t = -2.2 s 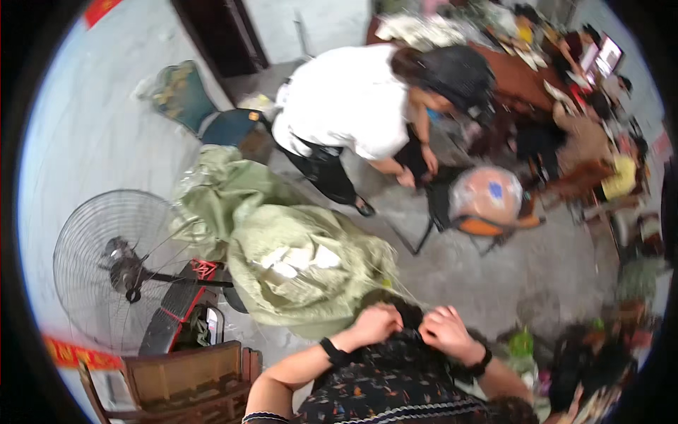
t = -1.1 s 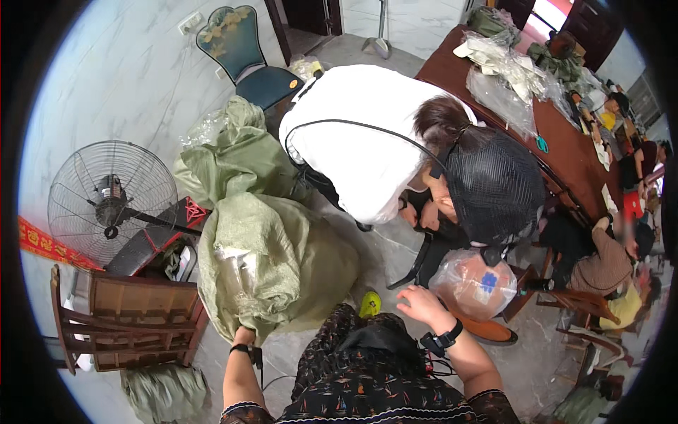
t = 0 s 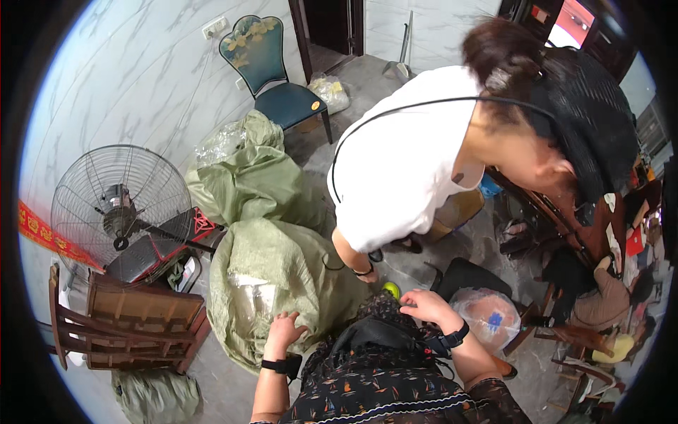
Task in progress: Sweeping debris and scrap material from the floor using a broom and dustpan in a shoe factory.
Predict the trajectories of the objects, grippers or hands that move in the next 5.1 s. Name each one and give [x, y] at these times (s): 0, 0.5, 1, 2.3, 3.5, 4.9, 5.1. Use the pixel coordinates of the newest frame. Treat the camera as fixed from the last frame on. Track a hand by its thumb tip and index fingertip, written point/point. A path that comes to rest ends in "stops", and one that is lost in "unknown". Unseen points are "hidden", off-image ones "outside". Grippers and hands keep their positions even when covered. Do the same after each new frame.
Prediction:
long-handled broom with white head: [409, 48] [409, 48] [409, 48] [409, 48] [418, 33] [378, 40] [373, 38]
gray long-handled dustpan: [395, 71] [395, 71] [395, 71] [395, 71] [420, 35] [406, 35] [404, 39]
left hand: [306, 329]/[296, 313] [332, 285]/[321, 273] [386, 193]/[385, 188] [346, 56]/[342, 60] [400, 39]/[402, 41] [414, 37]/[411, 37] [413, 38]/[411, 39]
right hand: [404, 310]/[406, 300] [458, 287]/[454, 284] [416, 130]/[417, 140] [410, 36]/[411, 39] [417, 35]/[415, 35] [370, 31]/[369, 29] [362, 29]/[362, 28]

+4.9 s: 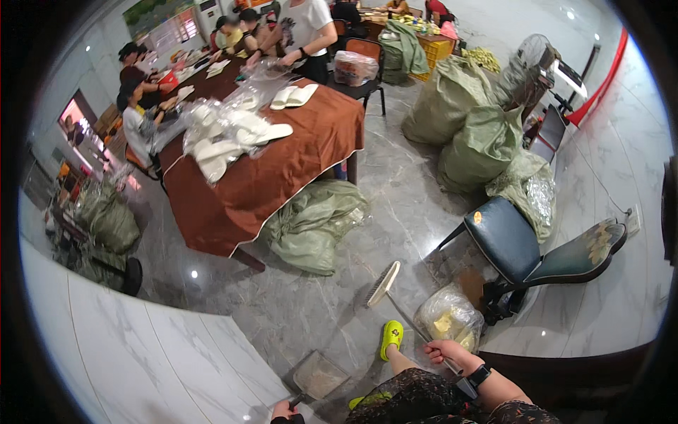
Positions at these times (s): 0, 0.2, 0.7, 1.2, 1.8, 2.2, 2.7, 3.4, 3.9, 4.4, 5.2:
long-handled broom with white head: [409, 321] [424, 295] [449, 203] [444, 127] [432, 75] [421, 60] [407, 49] [371, 36] [351, 36] [326, 30] [293, 25]
gray long-handled dustpan: [319, 377] [323, 358] [367, 228] [407, 158] [401, 95] [404, 80] [394, 64] [361, 66] [336, 63] [308, 58] [285, 59]
left hand: [285, 406]/[292, 409] [295, 384]/[299, 387] [342, 259]/[351, 263] [383, 153]/[387, 157] [390, 82]/[391, 82] [397, 63]/[398, 62] [394, 47]/[395, 47] [373, 45]/[374, 44] [341, 41]/[341, 40] [310, 38]/[309, 38] [286, 41]/[284, 42]
right hand: [429, 345]/[433, 350] [459, 316]/[459, 320] [486, 232]/[484, 234] [473, 139]/[470, 141] [454, 68]/[453, 70] [433, 45]/[433, 48] [419, 33]/[420, 34] [391, 21]/[390, 22] [365, 19]/[364, 20] [336, 16]/[335, 16] [300, 14]/[299, 14]

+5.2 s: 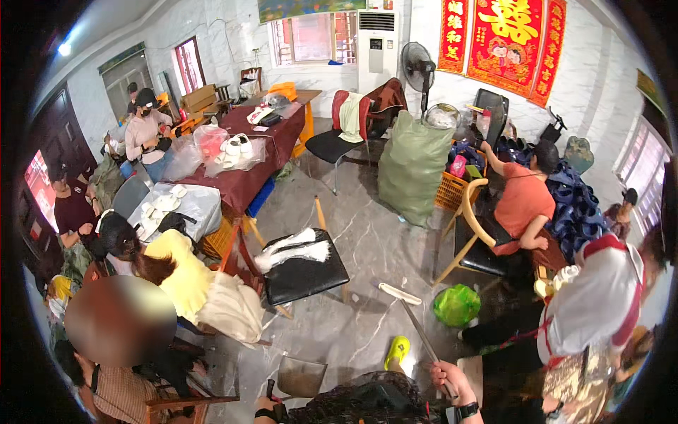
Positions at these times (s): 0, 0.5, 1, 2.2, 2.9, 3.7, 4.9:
long-handled broom with white head: [416, 324] [404, 206] [373, 166] [364, 173] [359, 175] [361, 165] [296, 138]
gray long-handled dustpan: [300, 377] [335, 336] hidden [367, 222] [362, 231] [357, 240] [342, 223]
left hand: [279, 404]/[274, 401] [315, 346]/[317, 350] [328, 279]/[332, 282] [391, 231]/[395, 229] unknown
right hand: [437, 364]/[433, 365] [420, 225]/[420, 227] [386, 175]/[387, 179] [383, 174]/[383, 177] [383, 178]/[382, 177] [377, 173]/[379, 174] [305, 146]/[306, 148]

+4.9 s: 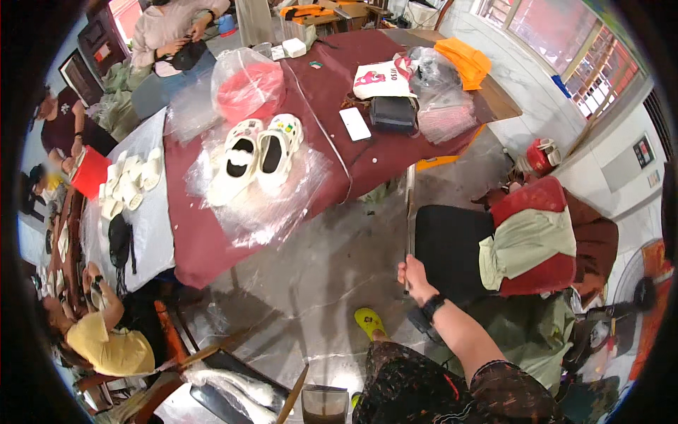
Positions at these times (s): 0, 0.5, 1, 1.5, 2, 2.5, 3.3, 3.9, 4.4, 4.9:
long-handled broom with white head: [410, 217] [408, 207] [388, 247] [355, 252] [344, 252] [312, 298] [303, 289] [296, 298] [289, 289] [284, 246]
gray long-handled dustpan: [324, 405] [340, 355] [331, 355] [320, 354] [318, 357] [315, 369] [325, 388] [326, 390] [324, 389] [312, 383]
left hand: outside [330, 416]/[329, 417] unknown
right hand: [407, 258]/[403, 263] [405, 232]/[414, 224] [407, 293]/[408, 274] [393, 284]/[390, 282] [373, 287]/[372, 271] [366, 319]/[362, 306] [350, 307]/[350, 309] [339, 308]/[338, 310] [322, 299]/[320, 297] [295, 252]/[298, 259]

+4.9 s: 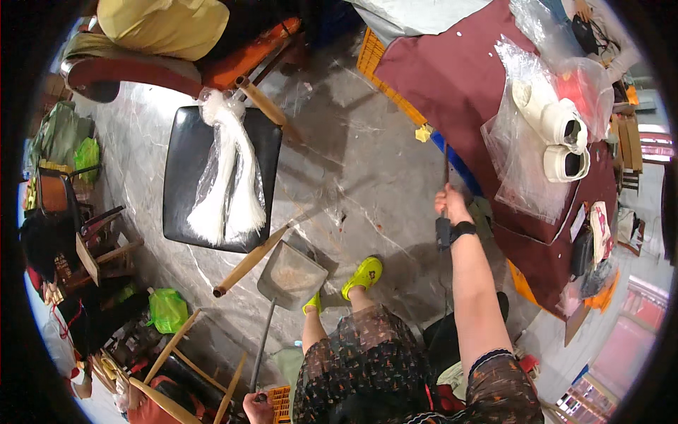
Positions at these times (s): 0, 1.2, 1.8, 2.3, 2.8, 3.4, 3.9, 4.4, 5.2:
long-handled broom with white head: [446, 170] [303, 103] [381, 136] [367, 66] [292, 86] [279, 68] [353, 24] [322, 61] [342, 129]
gray long-handled dustpan: [291, 276] [281, 275] [279, 276] [279, 270] [276, 264] [266, 263] [273, 251] [281, 239] [275, 266]
left hand: [264, 395]/[265, 395] [268, 385]/[273, 389] [283, 385]/[292, 384] [291, 387]/[297, 384] [288, 382]/[289, 380] [290, 394]/[290, 395] [299, 388]/[302, 389] [283, 367]/[281, 370] [262, 377]/[269, 385]
right hand: [445, 186]/[437, 191] [353, 135]/[349, 123] [460, 197]/[455, 181] [406, 114]/[403, 99] [327, 121]/[328, 134] [323, 103]/[303, 102] [356, 26]/[357, 28] [335, 98]/[327, 101] [372, 184]/[376, 167]

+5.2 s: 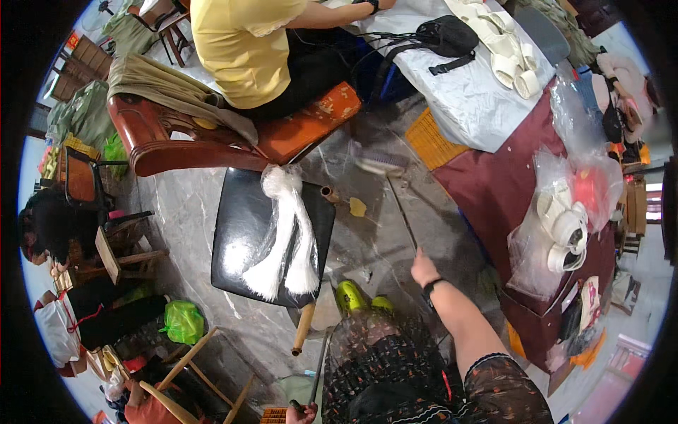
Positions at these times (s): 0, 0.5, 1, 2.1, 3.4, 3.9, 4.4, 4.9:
long-handled broom with white head: [400, 209] [382, 192] [405, 235] [437, 297] [437, 221] [425, 212] [383, 193] [401, 194]
gray long-handled dustpan: [323, 313] [313, 316] [320, 317] [338, 339] [356, 317] [358, 314] [359, 307] [364, 303]
small yellow scrap: [357, 207] [357, 207] [357, 207] [385, 283] stops
left hand: [296, 401]/[303, 408] [302, 395]/[306, 400] [302, 404]/[306, 405] [312, 411]/[313, 411] [313, 384]/[318, 384] [303, 370]/[306, 372] [349, 391]/[352, 392] [355, 382]/[359, 385]
right hand: [418, 261]/[422, 246] [411, 246]/[411, 234] [435, 289]/[435, 273] [481, 332]/[477, 321] [474, 263]/[470, 253] [435, 260]/[436, 251] [405, 235]/[403, 229] [422, 238]/[421, 231]

